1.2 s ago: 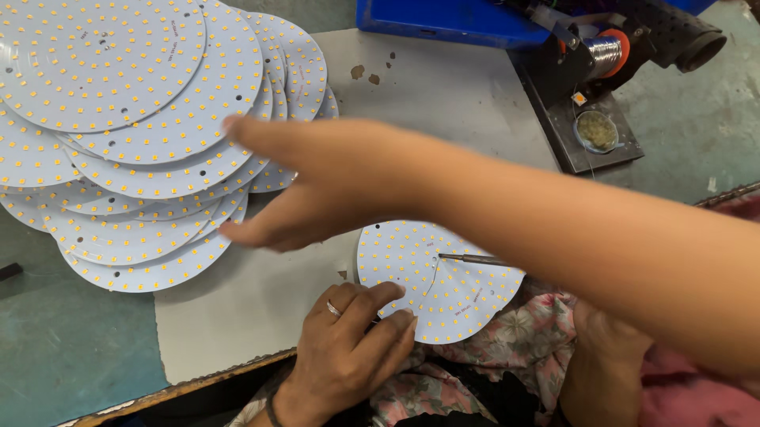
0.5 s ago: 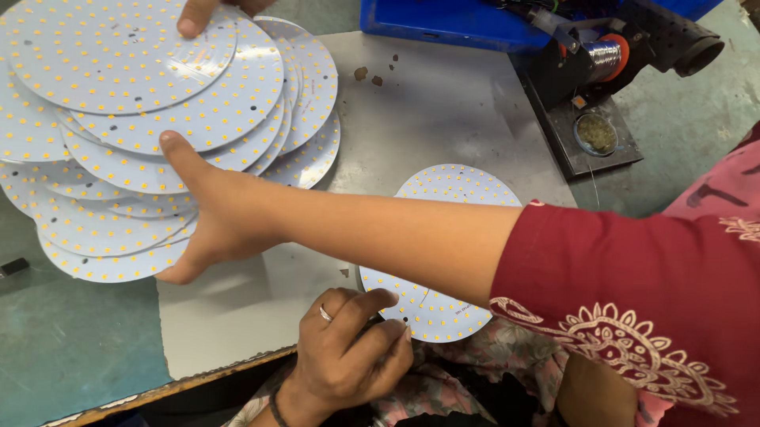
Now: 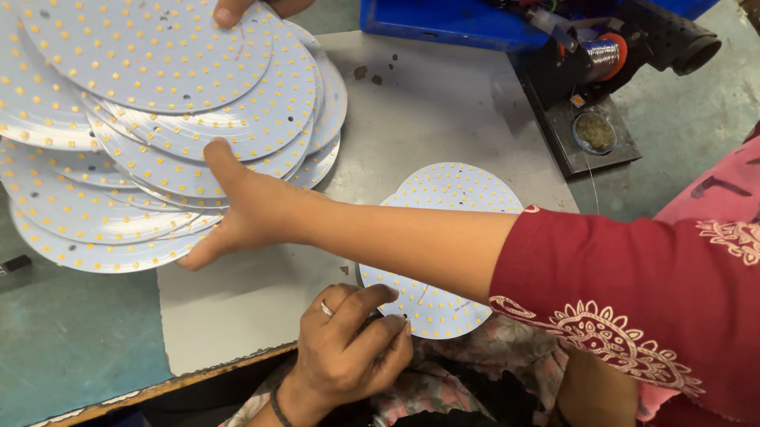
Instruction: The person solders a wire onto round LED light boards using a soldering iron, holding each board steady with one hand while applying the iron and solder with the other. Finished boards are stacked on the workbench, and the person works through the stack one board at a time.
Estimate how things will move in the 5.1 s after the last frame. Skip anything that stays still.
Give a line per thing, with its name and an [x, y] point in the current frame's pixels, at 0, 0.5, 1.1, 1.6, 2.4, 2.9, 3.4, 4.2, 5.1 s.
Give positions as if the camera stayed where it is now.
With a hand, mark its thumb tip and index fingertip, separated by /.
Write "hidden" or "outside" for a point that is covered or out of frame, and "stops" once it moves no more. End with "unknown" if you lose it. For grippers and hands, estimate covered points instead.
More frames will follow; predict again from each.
thin piece of solder wire: [422, 297] [432, 292] [432, 287] [432, 285] [427, 291] [426, 289] [426, 291] [428, 297] [430, 291]
left hand: [401, 323]/[395, 321] [411, 319]/[408, 311] [413, 317]/[410, 307] [413, 315]/[410, 304] [407, 320]/[399, 316] [404, 319]/[397, 315] [403, 322]/[397, 317] [409, 324]/[405, 318] [413, 319]/[407, 311]
right hand: [236, 144]/[182, 214] [486, 180]/[499, 180] [617, 267]/[609, 267] [621, 265]/[610, 262] [625, 278]/[614, 275] [616, 270]/[606, 270] [627, 276]/[615, 275] [611, 275]/[597, 275] [612, 277]/[597, 276]

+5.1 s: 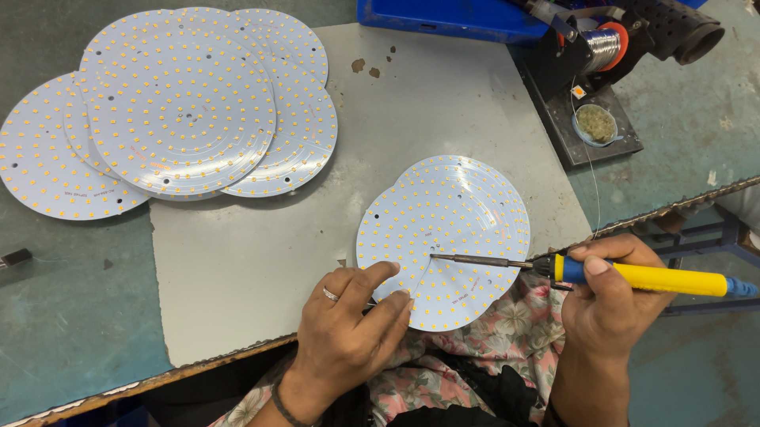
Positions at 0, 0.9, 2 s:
thin piece of solder wire: [422, 278] [422, 274] [392, 304]
left hand: [405, 306]/[399, 297] [406, 298]/[402, 289] [377, 301]/[377, 285]

